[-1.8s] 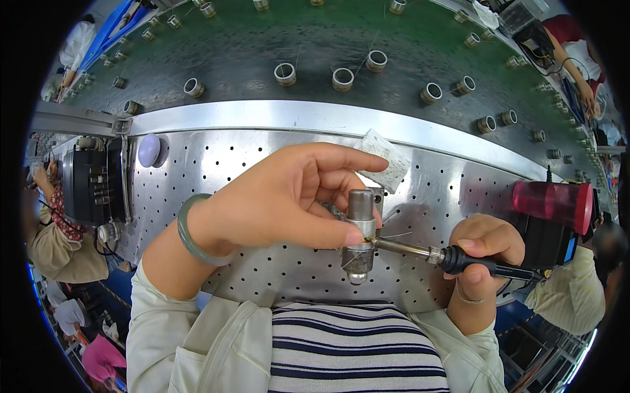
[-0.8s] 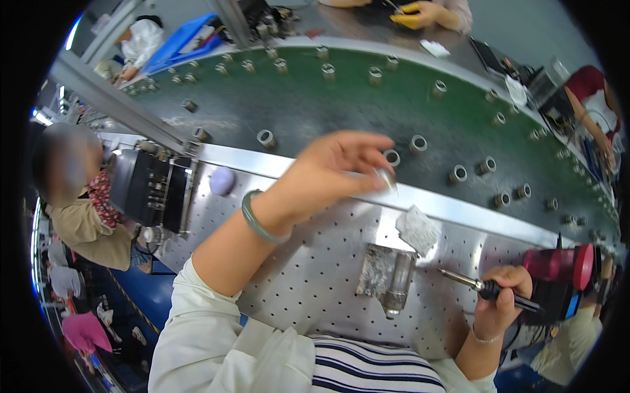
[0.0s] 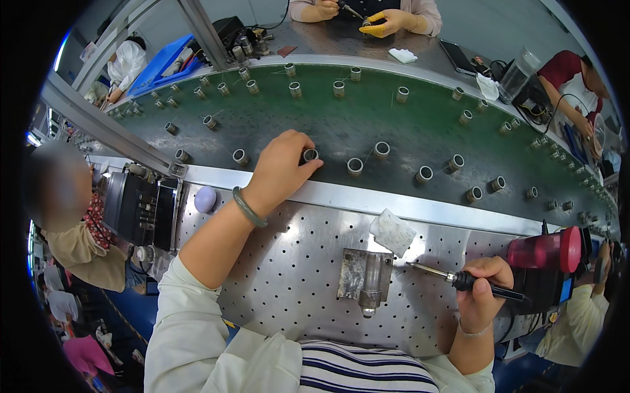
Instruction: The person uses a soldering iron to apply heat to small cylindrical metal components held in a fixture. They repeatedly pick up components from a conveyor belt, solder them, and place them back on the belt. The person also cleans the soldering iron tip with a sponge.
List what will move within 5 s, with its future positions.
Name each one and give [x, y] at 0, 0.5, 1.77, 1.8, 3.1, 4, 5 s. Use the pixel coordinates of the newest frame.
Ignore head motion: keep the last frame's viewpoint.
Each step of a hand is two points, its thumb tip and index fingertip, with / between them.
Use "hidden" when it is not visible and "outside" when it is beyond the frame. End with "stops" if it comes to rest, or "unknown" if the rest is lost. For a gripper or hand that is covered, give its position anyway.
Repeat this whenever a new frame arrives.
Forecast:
black-handled soldering iron: [463, 281] [454, 288] [442, 298] [442, 298] [455, 295] [443, 295] [443, 297]
small metal cylinder with wires: [310, 156] [378, 247] [378, 281] stops
left hand: [319, 166]/[312, 147] [372, 252]/[388, 239] [363, 291]/[367, 278] [363, 291]/[367, 278] [370, 283]/[398, 235] [367, 286]/[396, 244] [369, 285]/[394, 237]
right hand: [479, 282]/[475, 271] [467, 290]/[465, 278] [447, 309]/[453, 285] [447, 309]/[453, 286] [468, 303]/[469, 284] [453, 302]/[455, 283] [453, 307]/[457, 286]

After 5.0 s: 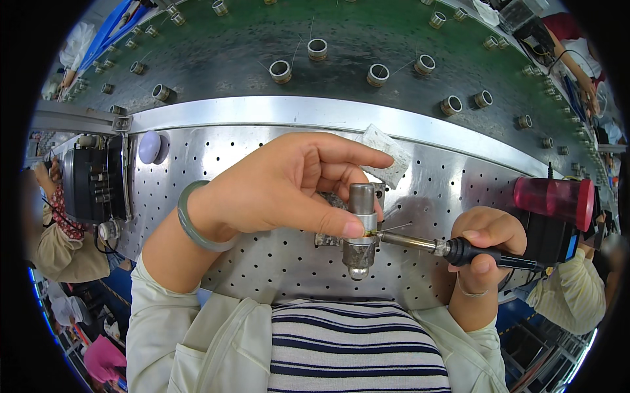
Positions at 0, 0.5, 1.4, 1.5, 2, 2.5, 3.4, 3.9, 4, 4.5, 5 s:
black-handled soldering iron: [458, 252] [465, 247] [476, 228] [477, 227] [482, 236] [467, 244] [457, 252] stops
small metal cylinder with wires: [363, 228] [365, 227] [150, 56] stops
small metal cylinder with wires: [280, 71] [280, 71] [280, 71] [280, 71] [354, 179] [359, 224] stops
left hand: [355, 234]/[385, 163] [359, 233]/[392, 159] [240, 38]/[231, 18] [288, 53]/[285, 25] [369, 180]/[364, 169] [365, 227]/[386, 171] [354, 244]/[356, 227] [352, 247]/[348, 233] [351, 246]/[348, 232] [349, 246]/[356, 228] [363, 236]/[393, 168]
right hand: [472, 267]/[474, 235] [485, 254]/[483, 229] [499, 233]/[488, 214] [500, 232]/[487, 214] [508, 242]/[492, 224] [491, 251]/[481, 229] [465, 263]/[470, 239] [456, 272]/[470, 242] [455, 272]/[468, 242] [453, 271]/[466, 239] [454, 267]/[465, 238]

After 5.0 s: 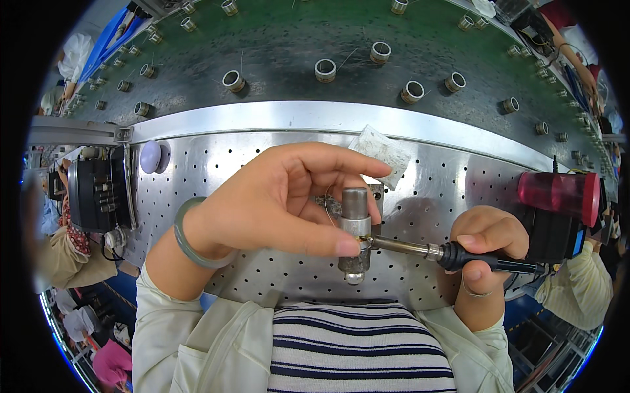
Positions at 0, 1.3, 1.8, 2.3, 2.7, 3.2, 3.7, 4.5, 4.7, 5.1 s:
black-handled soldering iron: [451, 256] [456, 248] [465, 250] [465, 251] [460, 250] [458, 251] [456, 254] [458, 253] [455, 253] [486, 237]
right hand: [453, 270]/[464, 240] [467, 263]/[474, 232] [480, 266]/[480, 234] [478, 264]/[479, 234] [473, 260]/[479, 233] [468, 267]/[473, 235] [465, 269]/[470, 236] [466, 268]/[471, 237] [464, 267]/[470, 237] [512, 240]/[498, 224]

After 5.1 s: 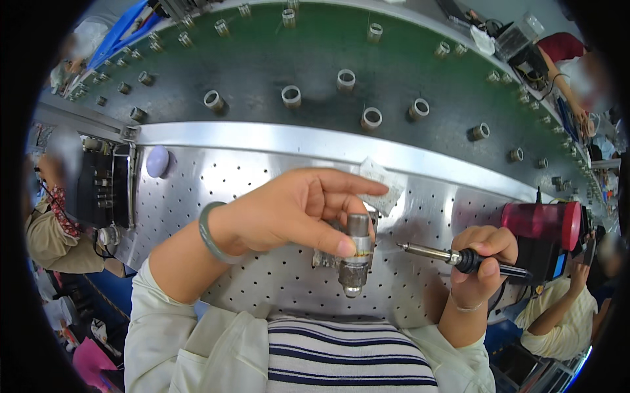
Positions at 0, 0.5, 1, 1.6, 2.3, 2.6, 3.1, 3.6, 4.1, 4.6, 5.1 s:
black-handled soldering iron: [468, 260] [459, 239] [455, 240] [454, 261] [443, 273] [441, 272] [440, 274] [438, 278] [438, 278] [448, 270] [446, 270]
small metal cylinder with wires: [357, 250] [151, 65] [152, 80] stops
small metal cylinder with wires: [290, 95] [290, 95] [290, 95] [347, 205] [356, 254] stops
left hand: [350, 254]/[383, 191] [171, 69]/[163, 60] [282, 100]/[283, 79] [343, 209]/[358, 186] [354, 264]/[379, 232] [350, 265]/[357, 247] [343, 271]/[348, 255] [348, 256]/[385, 215] [354, 263]/[389, 194] [347, 262]/[377, 202] [345, 259]/[377, 193]
right hand: [491, 263]/[479, 249] [480, 239]/[470, 229] [477, 240]/[465, 232] [474, 263]/[468, 247] [460, 279]/[458, 259] [454, 282]/[455, 259] [448, 288]/[454, 260] [443, 291]/[452, 264] [444, 292]/[453, 266] [465, 282]/[461, 255] [459, 279]/[459, 257]

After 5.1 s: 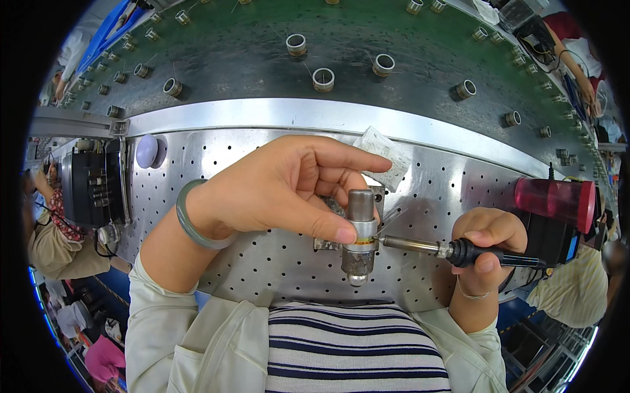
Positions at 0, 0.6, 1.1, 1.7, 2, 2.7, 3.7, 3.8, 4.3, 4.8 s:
black-handled soldering iron: [462, 253] [455, 260] [457, 259] [477, 245] [479, 235] [476, 236] [457, 255] [456, 256] [456, 257] [453, 262]
small metal cylinder with wires: [361, 236] [361, 236] [362, 235] [351, 187] [153, 34] [152, 60] stops
small metal cylinder with wires: [295, 44] [295, 44] [295, 44] [295, 44] [295, 44] [292, 75] [366, 239] stops
left hand: [348, 241]/[382, 166] [348, 245]/[386, 168] [354, 241]/[383, 167] [336, 185]/[372, 122] [188, 39]/[183, 23] [294, 89]/[300, 66] [351, 247]/[363, 220] [351, 250]/[357, 228] [347, 249]/[350, 237] [355, 236]/[392, 170]
right hand: [477, 263]/[477, 237] [461, 274]/[470, 244] [465, 276]/[470, 246] [504, 252]/[491, 229] [502, 242]/[493, 222] [496, 243]/[489, 223] [470, 265]/[472, 242] [470, 267]/[471, 243] [464, 270]/[471, 243] [456, 274]/[466, 248]

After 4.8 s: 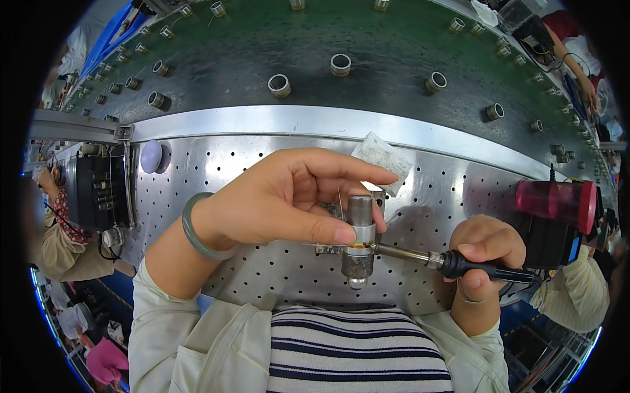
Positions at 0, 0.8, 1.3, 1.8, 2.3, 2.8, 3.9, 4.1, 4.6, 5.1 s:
black-handled soldering iron: [452, 264] [458, 257] [456, 258] [456, 264] [461, 260] [492, 222] [501, 182] [531, 218] [565, 243] [535, 244]
small metal cylinder with wires: [360, 239] [362, 238] [362, 238] [363, 238] [362, 239] [363, 241] [386, 216] [379, 137] [510, 196] [539, 210]
left hand: [354, 239]/[391, 175] [350, 247]/[379, 173] [351, 246]/[378, 172] [351, 247]/[380, 174] [351, 248]/[381, 175] [353, 247]/[385, 171] [340, 204]/[370, 157] [328, 133]/[338, 102] [478, 198]/[506, 178] [274, 85]/[277, 65]
right hand: [455, 276]/[465, 250] [471, 273]/[473, 241] [466, 273]/[472, 242] [458, 280]/[470, 249] [469, 277]/[475, 245] [520, 262]/[501, 206] [473, 231]/[486, 187] [506, 303]/[519, 194] [571, 317]/[579, 219] [568, 263]/[543, 231]

